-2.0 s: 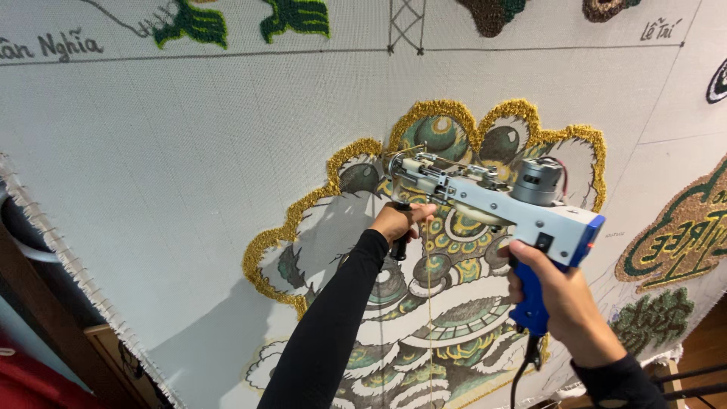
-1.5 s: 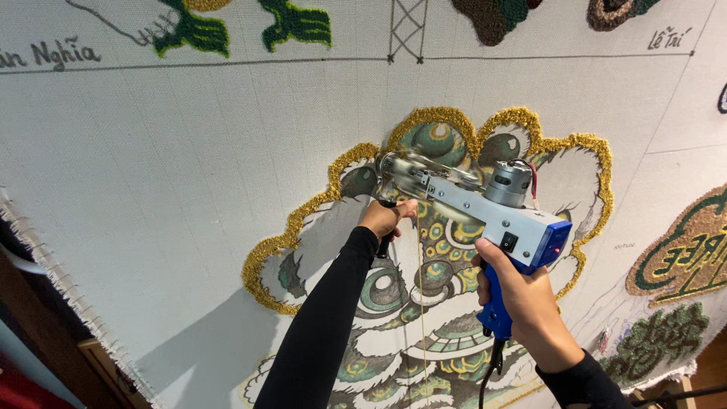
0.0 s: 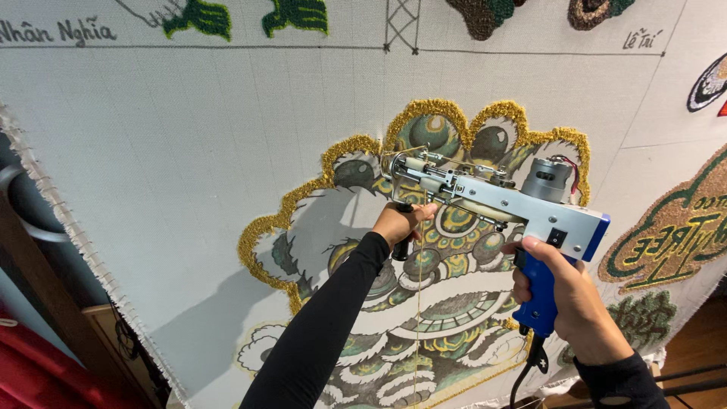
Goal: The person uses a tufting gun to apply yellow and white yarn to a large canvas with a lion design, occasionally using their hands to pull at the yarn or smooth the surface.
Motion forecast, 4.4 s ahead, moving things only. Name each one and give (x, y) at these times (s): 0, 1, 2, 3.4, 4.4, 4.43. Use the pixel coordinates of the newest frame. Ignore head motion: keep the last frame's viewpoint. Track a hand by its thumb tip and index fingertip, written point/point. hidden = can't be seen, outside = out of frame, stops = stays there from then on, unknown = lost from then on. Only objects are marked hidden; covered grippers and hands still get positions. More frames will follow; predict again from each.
blue and silver tufting gun: (526, 212) (481, 206) (477, 197) (517, 225) (466, 218) (470, 216)
left hand: (436, 206)/(432, 219) (407, 192)/(406, 203) (405, 181)/(401, 190) (433, 210)/(430, 216) (401, 194)/(400, 198) (401, 194)/(399, 198)
right hand: (527, 242)/(508, 253) (465, 229)/(458, 240) (459, 220)/(459, 226) (512, 255)/(497, 264) (450, 242)/(447, 251) (452, 241)/(445, 250)

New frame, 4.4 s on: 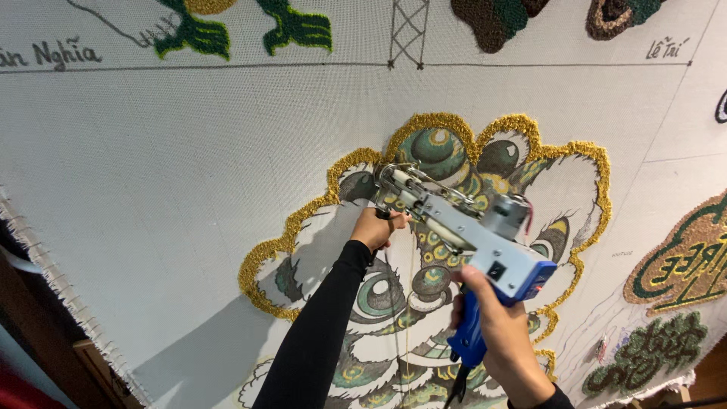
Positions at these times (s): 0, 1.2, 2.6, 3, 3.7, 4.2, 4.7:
blue and silver tufting gun: (483, 242) (477, 228) (572, 301) (583, 306) (598, 321) (602, 326) (605, 330)
left hand: (407, 216)/(404, 220) (401, 198)/(390, 217) (387, 183)/(378, 192) (389, 187)/(385, 193) (412, 204)/(405, 206) (395, 178)/(391, 184) (406, 182)/(395, 195)
right hand: (466, 274)/(459, 283) (455, 257)/(458, 267) (580, 358)/(536, 342) (597, 366)/(550, 350) (610, 375)/(562, 363) (620, 386)/(570, 369) (620, 392)/(568, 377)

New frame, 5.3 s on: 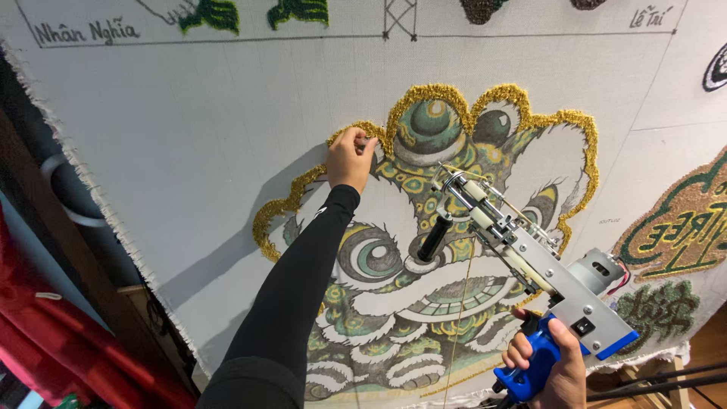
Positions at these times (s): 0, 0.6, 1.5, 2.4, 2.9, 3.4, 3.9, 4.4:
blue and silver tufting gun: (550, 273) (549, 274) (538, 273) (516, 258) (475, 215) (464, 204) (444, 203) (409, 201)
left hand: (374, 140)/(363, 141) (350, 158)/(318, 134) (344, 190)/(332, 147) (354, 183)/(353, 181) (385, 210)/(391, 211) (384, 212)/(381, 218) (375, 204)/(375, 205) (348, 190)/(344, 201)
right hand: (557, 323)/(516, 312) (555, 324)/(515, 315) (549, 326)/(509, 317) (523, 306)/(490, 301) (474, 251)/(450, 257) (456, 240)/(436, 247) (432, 234)/(419, 240) (384, 228)/(386, 236)

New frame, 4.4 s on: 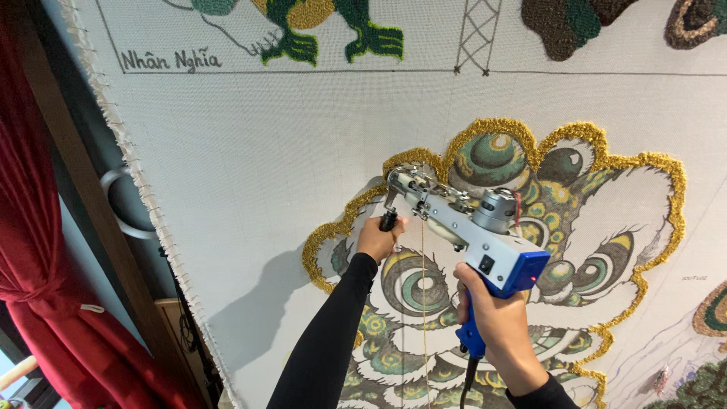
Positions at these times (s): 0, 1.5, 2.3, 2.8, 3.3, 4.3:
blue and silver tufting gun: (478, 240) (557, 274) (540, 333) (597, 384) (607, 401) (608, 376)
left hand: (406, 221)/(400, 232) (454, 248)/(455, 244) (425, 322)/(429, 323) (470, 374)/(464, 363) (471, 394)/(465, 383) (480, 377)/(480, 382)
right hand: (460, 270)/(460, 278) (569, 320)/(533, 318) (567, 355)/(559, 369) outside outside (667, 408)/outside

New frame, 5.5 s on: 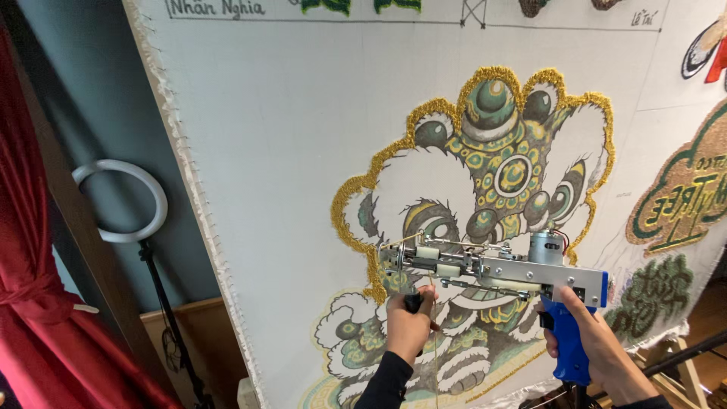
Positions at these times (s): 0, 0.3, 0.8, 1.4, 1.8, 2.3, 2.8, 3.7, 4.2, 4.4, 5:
blue and silver tufting gun: (526, 274) (511, 275) (501, 273) (520, 221) (503, 216) (503, 209) (507, 195) (499, 195) (463, 197) (465, 187) (460, 189)
left hand: (431, 288)/(433, 291) (414, 286)/(415, 288) (400, 268)/(403, 270) (423, 215)/(424, 223) (411, 214)/(414, 223) (412, 206)/(413, 215) (419, 193)/(418, 203) (417, 192)/(416, 202) (407, 182)/(409, 190) (403, 178)/(407, 186) (403, 170)/(408, 177)
right hand: (566, 290)/(542, 312) (545, 293)/(532, 316) (514, 310)/(487, 321) (517, 252)/(508, 264) (497, 247)/(488, 257) (495, 237)/(483, 249) (494, 222)/(486, 235) (487, 219)/(480, 232) (438, 216)/(448, 217) (439, 202)/(442, 212) (434, 206)/(438, 213)

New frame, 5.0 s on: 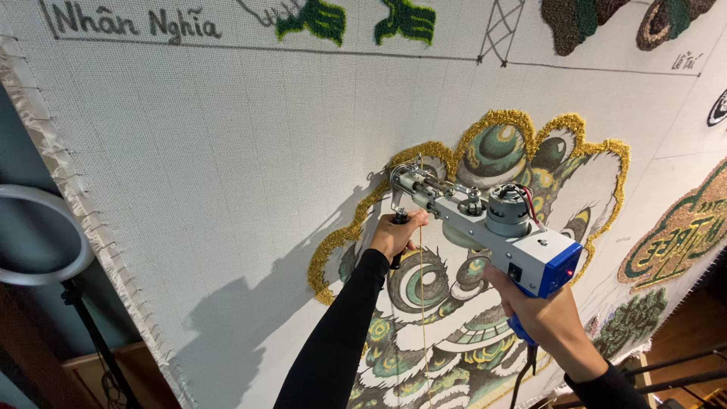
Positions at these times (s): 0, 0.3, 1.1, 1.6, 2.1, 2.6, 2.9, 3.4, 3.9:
blue and silver tufting gun: (504, 243) (503, 243) (504, 237) (510, 229) (516, 224) (518, 222) (515, 222) (521, 221) (524, 224)
right hand: (490, 275)/(493, 282) (488, 272)/(491, 282) (493, 264)/(490, 274) (498, 258)/(490, 274) (508, 251)/(488, 271) (511, 247)/(492, 272) (512, 246)/(486, 268) (520, 242)/(496, 267) (528, 248)/(504, 270)

